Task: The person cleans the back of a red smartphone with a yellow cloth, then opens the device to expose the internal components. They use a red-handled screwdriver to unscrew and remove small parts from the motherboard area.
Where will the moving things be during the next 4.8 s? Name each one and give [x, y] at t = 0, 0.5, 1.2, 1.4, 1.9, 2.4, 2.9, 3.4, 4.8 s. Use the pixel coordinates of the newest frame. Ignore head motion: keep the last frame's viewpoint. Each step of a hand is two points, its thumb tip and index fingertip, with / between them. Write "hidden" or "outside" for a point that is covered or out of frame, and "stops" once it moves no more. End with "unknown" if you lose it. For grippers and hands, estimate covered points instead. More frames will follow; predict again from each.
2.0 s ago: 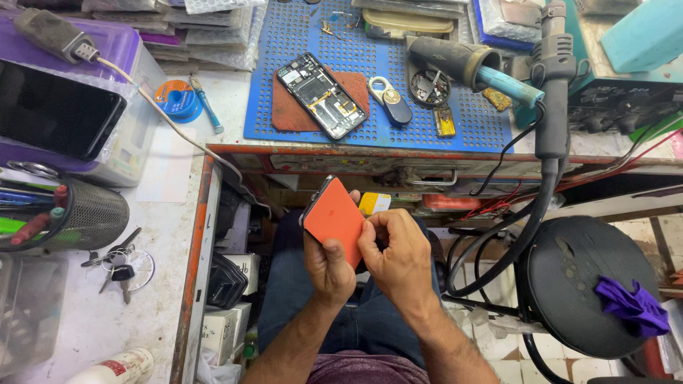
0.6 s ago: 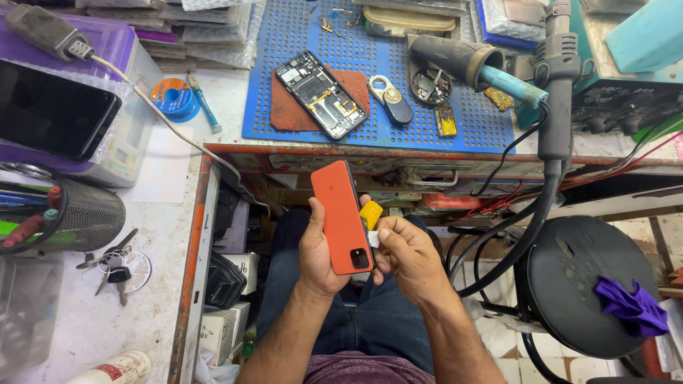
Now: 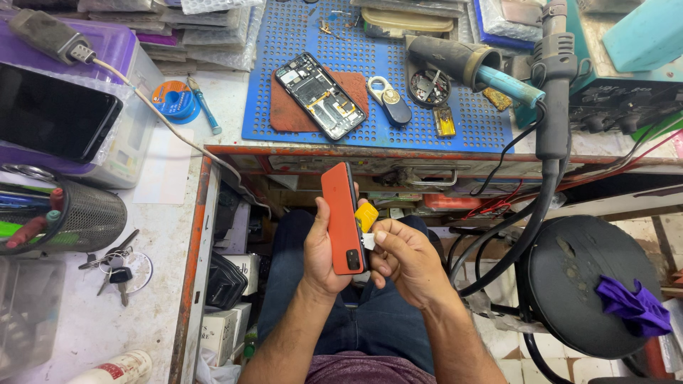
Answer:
red smartphone: [344, 219] [344, 218] [332, 215] [332, 216] [333, 204] [335, 207] [335, 210] [336, 210] [333, 225]
yellow and white plastic card: [367, 215] [368, 217] [356, 221] [375, 219] [383, 203] [383, 206] [383, 209] [384, 210] [379, 224]
small white pry pick: [369, 241] [371, 242] [378, 240] [405, 208] [409, 141] [408, 146] [432, 119] [410, 138] hidden
folding magnifier loupe: [390, 100] [390, 100] [390, 100] [390, 100] [390, 100] [390, 100] [390, 100] [390, 100] [345, 57]
left hand: [314, 201]/[348, 185] [317, 201]/[356, 191] [310, 203]/[332, 186] [313, 202]/[324, 178] [313, 198]/[317, 166] [317, 199]/[322, 167] [318, 204]/[318, 170] [319, 204]/[321, 173] [317, 217]/[321, 188]
right hand: [381, 230]/[376, 239] [383, 231]/[378, 238] [392, 232]/[386, 238] [423, 205]/[418, 204] [416, 141]/[420, 137] [415, 149]/[417, 141] [436, 127]/[436, 117] [416, 143]/[426, 108] [352, 85]/[371, 74]

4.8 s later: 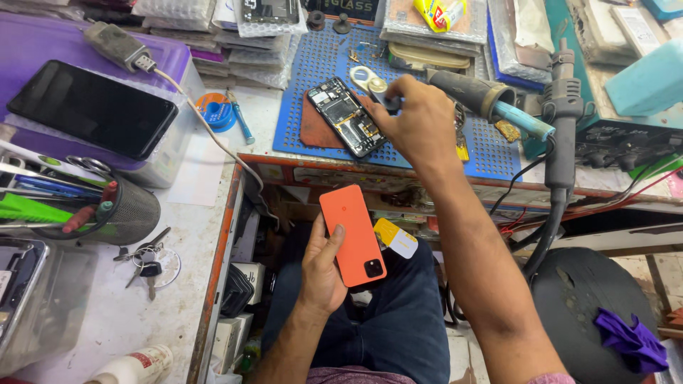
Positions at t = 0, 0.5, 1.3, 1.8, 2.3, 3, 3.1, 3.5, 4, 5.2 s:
red smartphone: [352, 236] [337, 230] [355, 228] [353, 230] [352, 218] [319, 132] [321, 132] [319, 175] [325, 175] [336, 184]
yellow and white plastic card: [396, 238] [380, 229] [396, 243] [394, 248] [395, 225] [364, 134] [364, 137] [365, 174] [369, 170] [383, 181]
folding magnifier loupe: [374, 85] [342, 51] stops
white squeeze bottle with purple nozzle: [134, 367] [134, 367] [134, 367] [134, 367] [134, 367] [222, 316] [331, 218] [432, 153] [412, 131] [411, 87]
left hand: [339, 227]/[342, 201] [326, 224]/[323, 195] [354, 223]/[343, 192] [352, 224]/[344, 196] [344, 213]/[337, 188] [310, 122]/[302, 100] [314, 122]/[304, 95] [300, 164]/[300, 136] [273, 168]/[312, 138] [284, 174]/[330, 151]
right hand: [376, 110]/[394, 101] [369, 105]/[382, 88] [395, 234]/[388, 227] [391, 239]/[385, 232] [229, 364]/[233, 275] [248, 330]/[226, 286] [328, 238]/[336, 195] [442, 163]/[442, 132] [429, 140]/[407, 119] [395, 105]/[432, 67]

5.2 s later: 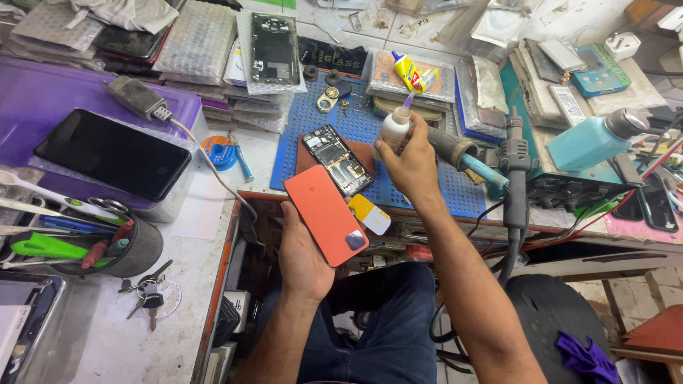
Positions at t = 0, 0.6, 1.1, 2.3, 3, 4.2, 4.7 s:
yellow and white plastic card: [369, 214] [363, 217] [381, 227] [382, 246] [383, 250] [380, 257] [382, 257]
white squeeze bottle with purple nozzle: [394, 131] [373, 119] stops
left hand: [281, 206]/[322, 184] [276, 204]/[316, 186] [298, 204]/[344, 191] [292, 197]/[334, 180] [289, 198]/[328, 178] [281, 202]/[322, 174] [286, 201]/[323, 174]
right hand: [379, 144]/[411, 113] [367, 151]/[390, 125] [370, 217]/[370, 211] [372, 234]/[376, 229] [376, 236]/[380, 230] stops

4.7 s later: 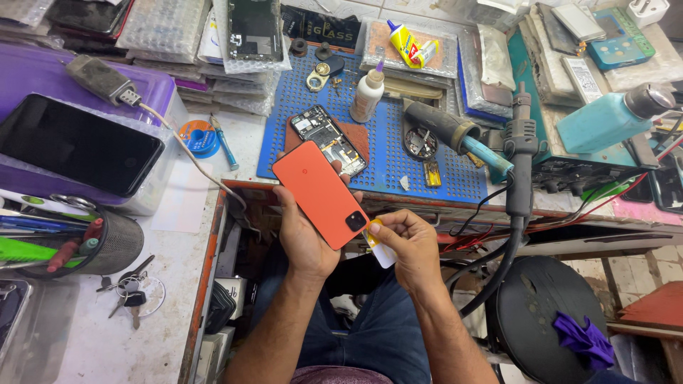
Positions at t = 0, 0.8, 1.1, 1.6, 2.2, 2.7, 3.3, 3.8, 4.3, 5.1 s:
red smartphone: [320, 195] [313, 199] [317, 199] [344, 209] [352, 216] [346, 216] [332, 208] [336, 216] [325, 211] [327, 218]
red phone back cover: hidden hidden hidden hidden hidden hidden [359, 217] [385, 215] [390, 231] [397, 245]
yellow and white plastic card: [379, 244] [372, 245] [376, 245] [394, 239] [395, 233] [405, 221] [409, 217] [416, 223] [438, 247] [452, 268]
left hand: [272, 190]/[313, 157] [267, 206]/[298, 165] [271, 208]/[304, 166] [296, 197]/[343, 173] [306, 198]/[360, 180] [303, 199]/[352, 179] [332, 215]/[350, 185] [322, 234]/[321, 172] [286, 232]/[320, 172] [304, 269]/[306, 178]
right hand: [376, 226]/[379, 221] [376, 225]/[382, 223] [383, 224]/[389, 222] [390, 226]/[395, 218] [393, 220]/[398, 212] [408, 209]/[416, 193] [373, 218]/[382, 176] [369, 222]/[399, 171] [393, 244]/[427, 193] [413, 273]/[445, 213]

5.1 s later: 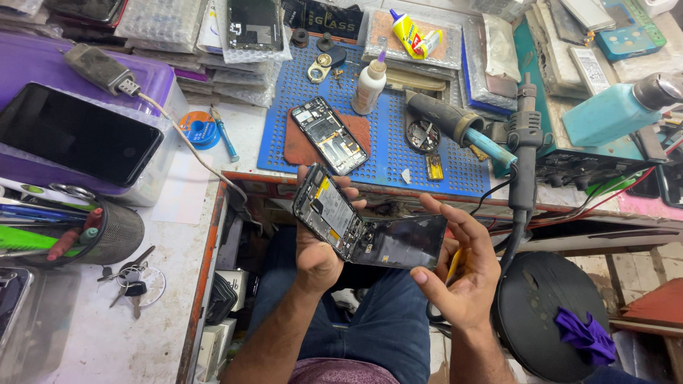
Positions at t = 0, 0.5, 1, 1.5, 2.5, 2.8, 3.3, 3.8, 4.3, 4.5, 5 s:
red smartphone: [329, 212] [320, 223] [299, 216] [288, 207] [295, 203] [300, 202] [315, 195] [325, 193] [319, 190] [318, 192] [311, 190]
red phone back cover: [399, 241] [404, 254] [396, 254] [386, 253] [381, 265] [382, 267] [382, 270] [384, 273] [381, 271] stops
yellow and white plastic card: [455, 265] [466, 278] [456, 285] [442, 288] [432, 284] [435, 285] [437, 286] [441, 289] [437, 292] [434, 292] [429, 291]
left hand: [305, 263]/[309, 172] [309, 303]/[293, 199] [274, 284]/[266, 178] [239, 263]/[252, 165] [240, 239]/[266, 159] [244, 233]/[271, 152] [263, 189]/[313, 152] [280, 174]/[339, 158] [272, 187]/[312, 139] [271, 189]/[327, 154] [277, 216]/[286, 138]
right hand: [415, 269]/[449, 209] [430, 296]/[463, 233] [428, 299]/[454, 242] [417, 297]/[443, 243] [411, 281]/[412, 261] [415, 283]/[415, 263] [416, 285]/[414, 266] [417, 288]/[417, 268] [415, 287]/[415, 269] [414, 288]/[414, 269] [410, 287]/[409, 268]

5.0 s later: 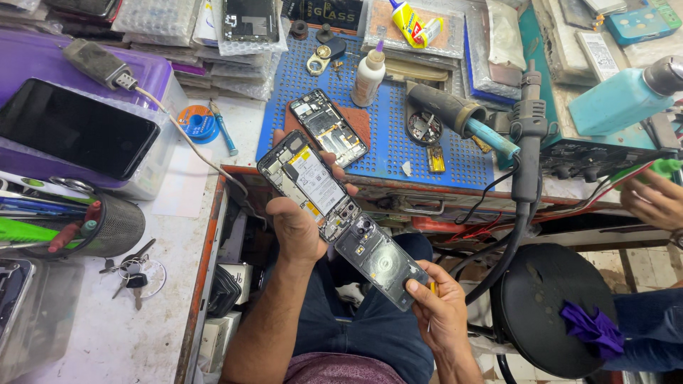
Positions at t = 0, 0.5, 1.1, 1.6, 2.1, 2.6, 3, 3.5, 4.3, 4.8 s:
red smartphone: [308, 185] [303, 186] [303, 197] [320, 234] [314, 266] [286, 302] [281, 318] [295, 256] [285, 176] [325, 176]
red phone back cover: [382, 261] [381, 260] [404, 247] [383, 235] [352, 265] [301, 296] [301, 309] [308, 252] [300, 170] [350, 179]
yellow and white plastic card: [432, 287] [430, 288] [444, 281] [440, 307] [437, 332] [434, 357] [418, 368] [395, 360] [422, 248] [251, 112]
left hand: [274, 210]/[284, 134] [269, 218]/[266, 136] [245, 187]/[299, 156] [298, 230]/[337, 205] [337, 283]/[348, 231] [276, 316]/[287, 253] [271, 335]/[277, 265] [284, 264]/[296, 215] [256, 162]/[304, 133] [321, 151]/[352, 149]
right hand: [413, 283]/[412, 264] [413, 283]/[413, 266] [429, 272]/[431, 258] [410, 259]/[408, 245] [386, 283]/[380, 267] [421, 323]/[411, 307] [414, 335]/[397, 332] [384, 333]/[372, 322] [409, 214]/[398, 202] [253, 107]/[239, 95]

